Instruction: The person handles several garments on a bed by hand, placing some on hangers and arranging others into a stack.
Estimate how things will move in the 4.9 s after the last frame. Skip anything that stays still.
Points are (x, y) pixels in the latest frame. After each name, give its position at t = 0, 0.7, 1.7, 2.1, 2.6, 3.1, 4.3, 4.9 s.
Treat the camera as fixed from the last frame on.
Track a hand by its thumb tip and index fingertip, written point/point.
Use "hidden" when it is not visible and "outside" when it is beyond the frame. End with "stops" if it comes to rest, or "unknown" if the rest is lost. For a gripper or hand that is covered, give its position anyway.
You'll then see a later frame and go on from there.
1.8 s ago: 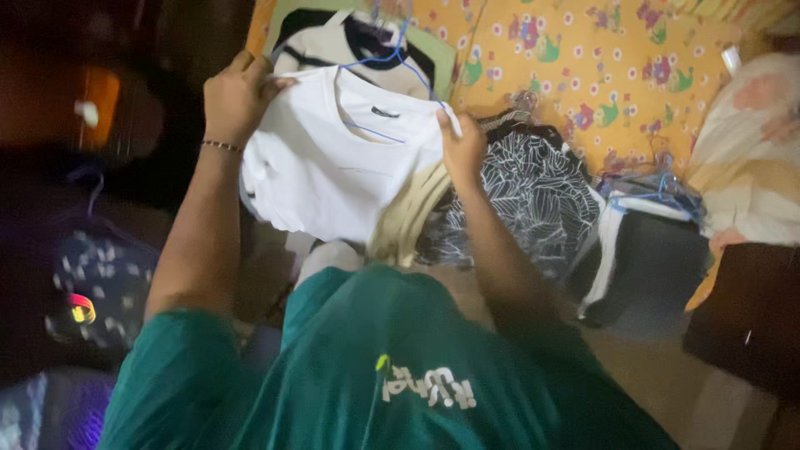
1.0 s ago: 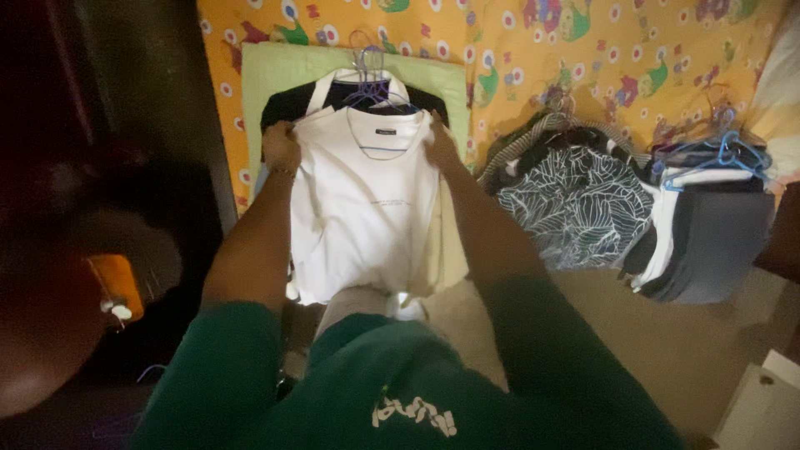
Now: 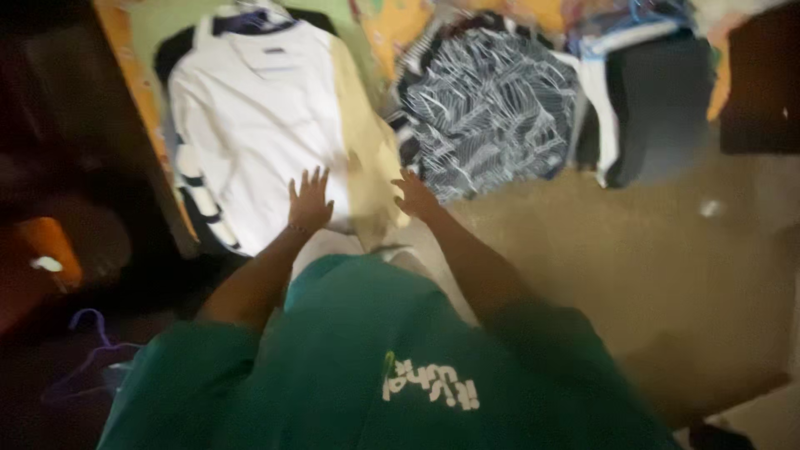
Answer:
white and beige sweatshirt on blue hanger: (281, 138) (281, 138) (281, 138) (281, 138) (281, 138) (361, 103) (354, 91) (353, 87)
left hand: (335, 204)/(328, 168) (405, 210)/(410, 176) (476, 152)/(453, 122) (449, 147)/(421, 122) (402, 76)/(379, 47) outside outside outside
right hand: (392, 197)/(390, 177) (456, 252)/(462, 234) (506, 127)/(503, 107) (473, 126)/(466, 103) (417, 76)/(416, 42) (404, 44)/(409, 5) outside outside

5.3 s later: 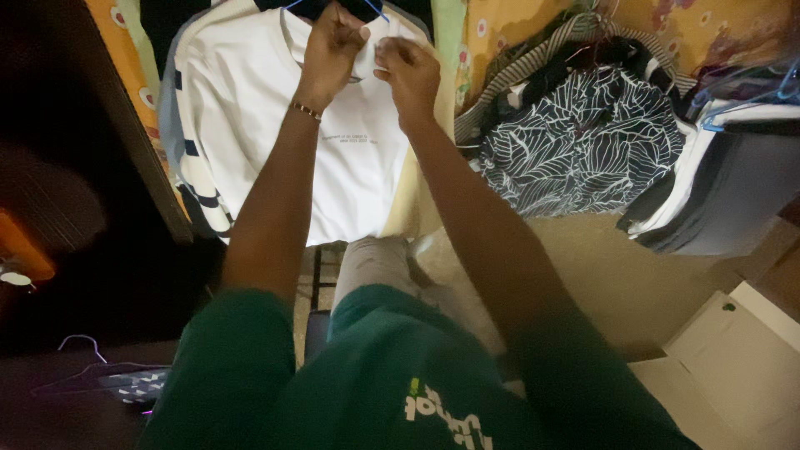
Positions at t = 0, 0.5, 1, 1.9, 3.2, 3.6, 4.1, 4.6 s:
left hand: (367, 29)/(358, 28) (367, 25)/(357, 25) (367, 31)/(358, 28) (367, 32)/(358, 33) (370, 34)/(363, 28) (372, 27)/(362, 24) (375, 25)/(368, 9) (373, 28)/(372, 7)
right hand: (385, 44)/(383, 41) (382, 49)/(384, 41) (381, 53)/(383, 38) (384, 49)/(388, 40) (388, 51)/(391, 45) (379, 61)/(384, 51) (388, 47)/(387, 41) (377, 138)/(378, 135)

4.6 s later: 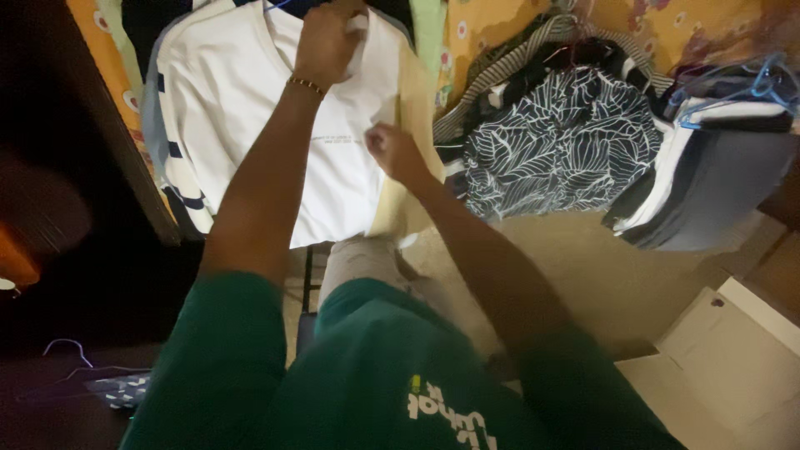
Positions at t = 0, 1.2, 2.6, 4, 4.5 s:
white and beige sweatshirt on blue hanger: (318, 127) (320, 141) (315, 163) stops
left hand: (363, 31)/(362, 10) (345, 62)/(348, 52) (335, 154)/(327, 122) (361, 189)/(357, 174) (427, 269)/(435, 243)
right hand: (369, 141)/(370, 138) (358, 65)/(358, 46) (424, 248)/(422, 230) (443, 265)/(444, 254) (460, 285)/(464, 265)

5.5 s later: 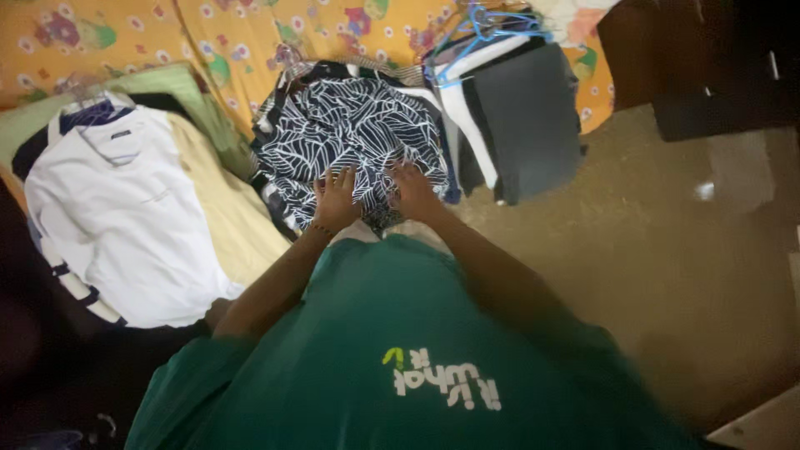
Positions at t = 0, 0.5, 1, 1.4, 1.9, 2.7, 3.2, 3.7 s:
black and white leaf-print shirt on red hanger: (354, 148) (354, 148) (352, 148) (351, 141) (380, 139) (533, 158) (794, 190) outside
left hand: (363, 205)/(352, 166) (374, 140)/(345, 110) (390, 145)/(357, 129) (393, 137)/(361, 121) (380, 92)/(333, 70) (643, 161)/(665, 87) outside outside
right hand: (390, 196)/(388, 170) (394, 107)/(385, 77) (374, 91)/(363, 55) (363, 68)/(368, 63) (410, 87)/(415, 84) (646, 210)/(644, 214) outside outside

